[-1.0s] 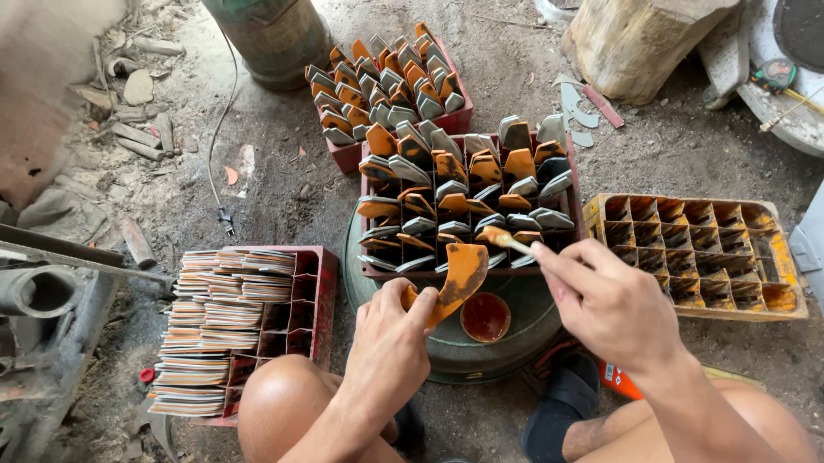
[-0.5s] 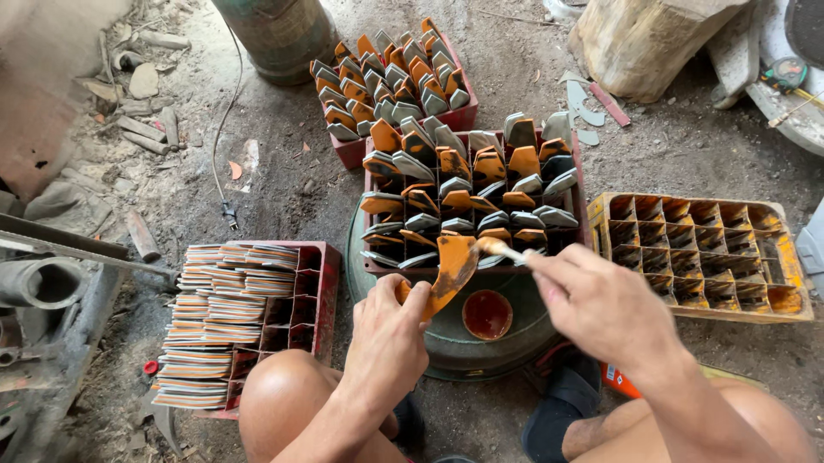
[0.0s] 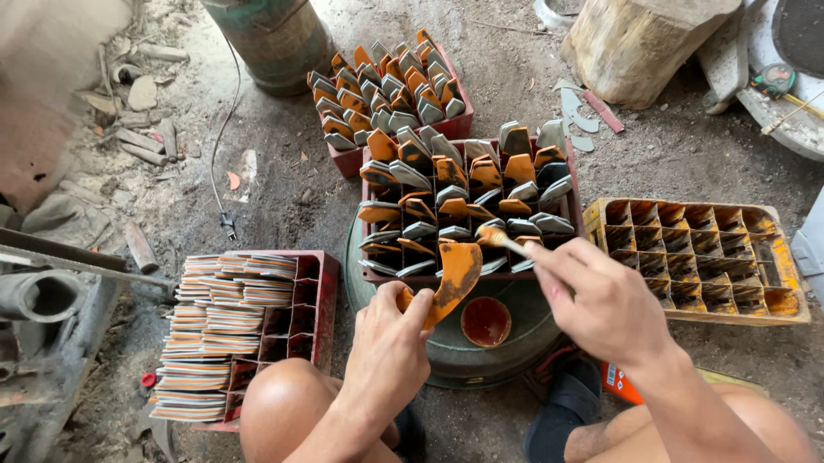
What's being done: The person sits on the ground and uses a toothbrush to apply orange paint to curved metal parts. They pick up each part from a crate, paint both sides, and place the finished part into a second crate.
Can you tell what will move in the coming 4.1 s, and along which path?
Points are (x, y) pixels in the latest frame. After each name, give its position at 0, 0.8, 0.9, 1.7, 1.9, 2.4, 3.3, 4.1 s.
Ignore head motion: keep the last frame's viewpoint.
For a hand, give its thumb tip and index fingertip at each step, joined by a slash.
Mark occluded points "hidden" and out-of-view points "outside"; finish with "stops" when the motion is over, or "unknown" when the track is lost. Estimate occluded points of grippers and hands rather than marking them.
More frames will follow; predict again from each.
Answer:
toothbrush with orange-stained bristles: (529, 255) (511, 279) (507, 294) (571, 242) (572, 268) (630, 255) (797, 236) (799, 237)
curved orange-painted metal part: (452, 284) (452, 290) (451, 290) (486, 323) (513, 337) (548, 305) hidden hidden
left hand: (422, 334)/(429, 291) (419, 336)/(426, 286) (421, 334)/(421, 281) (458, 371)/(456, 322) (486, 385)/(489, 326) (495, 346)/(484, 281) (542, 196)/(521, 162) (565, 204)/(533, 167)
right hand: (536, 278)/(523, 253) (526, 300)/(510, 271) (512, 316)/(495, 285) (525, 296)/(526, 231) (556, 317)/(516, 280) (624, 259)/(573, 240) (762, 235)/(737, 219) (772, 247)/(741, 230)

